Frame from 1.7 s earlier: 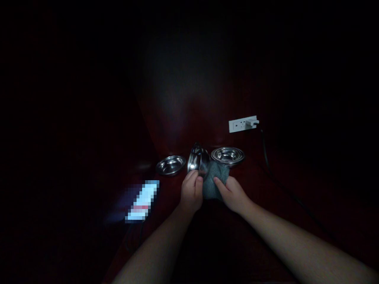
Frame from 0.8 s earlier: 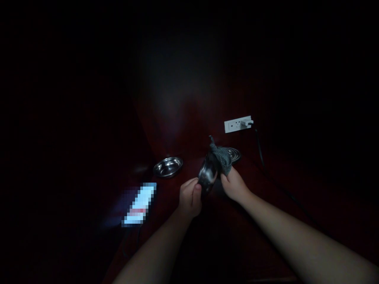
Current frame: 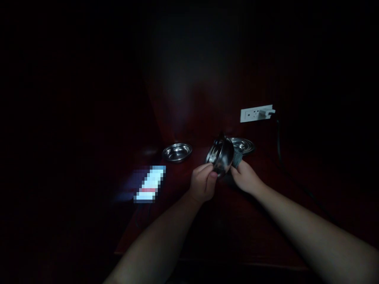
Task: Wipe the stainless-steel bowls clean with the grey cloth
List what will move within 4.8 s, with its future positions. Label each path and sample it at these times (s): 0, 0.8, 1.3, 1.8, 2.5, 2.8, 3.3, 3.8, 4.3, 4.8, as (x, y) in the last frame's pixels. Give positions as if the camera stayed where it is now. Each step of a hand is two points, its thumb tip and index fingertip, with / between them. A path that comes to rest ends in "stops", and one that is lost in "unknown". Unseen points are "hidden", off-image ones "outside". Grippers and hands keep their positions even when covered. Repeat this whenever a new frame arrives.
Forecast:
stainless-steel bowl: (220, 155) (215, 153) (219, 156) (216, 153) (225, 161) (228, 163) (224, 157) (216, 153) stops
grey cloth: (236, 160) (232, 166) (236, 168) (232, 174) (247, 148) (243, 148) (237, 161) (223, 178) stops
left hand: (215, 175)/(217, 181) (214, 171)/(220, 174) (216, 172)/(221, 178) (214, 171)/(223, 172) (219, 172)/(217, 183) (217, 174)/(215, 185) (215, 175)/(217, 181) (213, 171)/(219, 172) (211, 168)/(217, 170) (210, 167)/(217, 170)
right hand: (229, 165)/(222, 164) (229, 168)/(226, 172) (229, 166)/(227, 171) (226, 177)/(224, 177) (240, 158)/(237, 147) (243, 159)/(237, 155) (230, 164)/(225, 161) (227, 174)/(216, 167) (227, 175)/(216, 168) (228, 176)/(220, 173)

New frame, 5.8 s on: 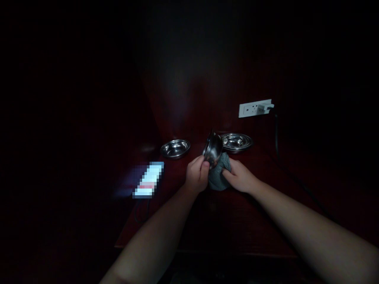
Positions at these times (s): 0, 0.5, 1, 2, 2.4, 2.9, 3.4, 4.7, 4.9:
stainless-steel bowl: (213, 149) (213, 149) (213, 148) (216, 155) (217, 154) (214, 152) (216, 155) (218, 152) (221, 155)
grey cloth: (219, 173) (220, 173) (221, 172) (231, 163) (229, 166) (225, 174) (228, 171) (223, 175) (228, 168)
left hand: (207, 162)/(214, 165) (208, 162)/(214, 166) (209, 162)/(213, 166) (214, 165)/(210, 173) (212, 165)/(213, 171) (210, 161)/(211, 169) (213, 164)/(211, 172) (212, 166)/(214, 174) (212, 165)/(210, 175)
right hand: (223, 171)/(216, 168) (222, 171)/(215, 167) (223, 169)/(220, 168) (231, 159)/(229, 159) (227, 162)/(223, 160) (224, 173)/(222, 173) (228, 167)/(229, 168) (222, 166)/(217, 163) (227, 161)/(223, 157)

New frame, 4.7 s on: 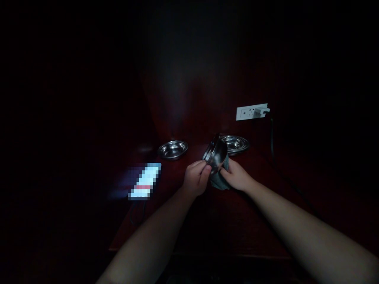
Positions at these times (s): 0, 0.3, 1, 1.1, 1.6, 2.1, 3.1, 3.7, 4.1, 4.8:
stainless-steel bowl: (216, 154) (218, 157) (220, 158) (221, 158) (216, 159) (215, 161) (196, 148) (220, 155) (224, 157) (224, 158)
grey cloth: (220, 177) (225, 170) (234, 144) (235, 141) (227, 146) (221, 149) (211, 153) (230, 162) (233, 159) (237, 146)
left hand: (210, 167)/(211, 175) (209, 167)/(207, 177) (211, 169)/(209, 179) (211, 168)/(210, 178) (210, 166)/(209, 175) (215, 168)/(220, 168) (202, 161)/(200, 148) (208, 169)/(214, 173) (211, 170)/(213, 179) (213, 171)/(212, 180)
right hand: (219, 168)/(215, 165) (224, 163)/(220, 159) (233, 151)/(229, 151) (233, 152)/(228, 150) (231, 157)/(223, 143) (228, 163)/(218, 146) (216, 168)/(207, 156) (228, 152)/(226, 153) (236, 148)/(232, 150) (236, 148)/(231, 151)

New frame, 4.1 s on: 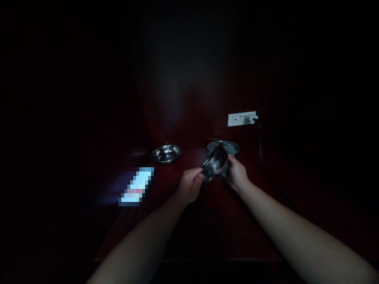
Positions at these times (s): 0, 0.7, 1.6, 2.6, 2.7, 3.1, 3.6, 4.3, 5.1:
stainless-steel bowl: (215, 162) (216, 163) (215, 163) (216, 163) (215, 163) (215, 163) (213, 163) (210, 166) (210, 169)
grey cloth: (224, 163) (228, 151) (228, 150) (228, 150) (228, 151) (228, 150) (224, 147) (219, 146) (208, 152)
left hand: (202, 174)/(205, 183) (205, 175)/(204, 184) (205, 176)/(204, 184) (205, 176)/(205, 184) (206, 176)/(205, 185) (206, 176)/(204, 185) (206, 175)/(205, 185) (205, 173)/(208, 182) (210, 175)/(215, 175)
right hand: (227, 153)/(224, 155) (227, 153)/(223, 155) (228, 153)/(221, 154) (227, 153)/(221, 155) (228, 153)/(221, 155) (229, 153)/(222, 154) (228, 154)/(221, 154) (223, 160)/(217, 148) (215, 170)/(207, 154)

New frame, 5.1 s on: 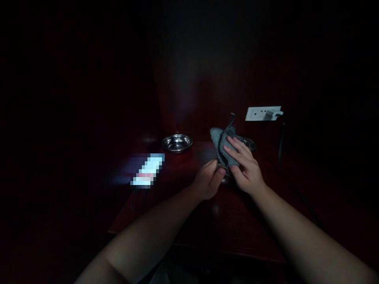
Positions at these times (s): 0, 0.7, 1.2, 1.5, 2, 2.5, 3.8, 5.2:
stainless-steel bowl: (224, 163) (202, 143) (228, 146) (239, 147) (244, 152) (237, 156) (216, 144) (217, 153)
grey cloth: (225, 146) (219, 148) (244, 149) (254, 145) (240, 135) (255, 135) (233, 152) (240, 164)
left hand: (224, 170)/(228, 170) (215, 160)/(214, 147) (227, 171)/(232, 166) (227, 173)/(228, 179) (225, 169)/(220, 181) (223, 169)/(218, 181) (208, 156)/(215, 160) (219, 169)/(222, 170)
right hand: (230, 165)/(224, 148) (229, 164)/(221, 150) (246, 149)/(237, 147) (251, 146)/(244, 146) (259, 146)/(250, 147) (262, 149)/(249, 150) (237, 154)/(229, 159) (251, 152)/(242, 154)

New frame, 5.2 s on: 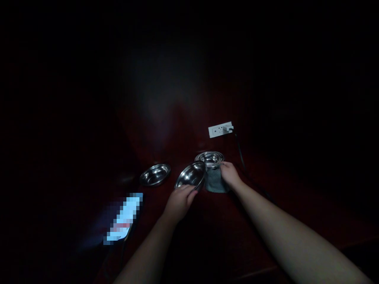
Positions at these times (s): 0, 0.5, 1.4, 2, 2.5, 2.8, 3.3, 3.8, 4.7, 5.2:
stainless-steel bowl: (191, 177) (190, 177) (188, 178) (186, 178) (185, 179) (185, 180) (189, 178) (203, 170) stops
grey cloth: (216, 180) (214, 197) (212, 203) stops
stack of stainless-steel bowls: (210, 159) (210, 159) (210, 159) (210, 159) (207, 161) (210, 157) (214, 152) (211, 156) (206, 163) (202, 166)
left hand: (196, 192)/(199, 191) (192, 189)/(195, 186) (191, 191)/(194, 188) (189, 191)/(192, 190) (190, 191)/(192, 192) (189, 192)/(191, 192) (194, 191)/(194, 188) (203, 178)/(205, 176) (204, 176)/(196, 169) (205, 176)/(192, 166)
right hand: (220, 167)/(214, 170) (208, 186)/(208, 188) (223, 163)/(228, 161) (221, 159)/(218, 162) (215, 158)/(215, 160) unknown

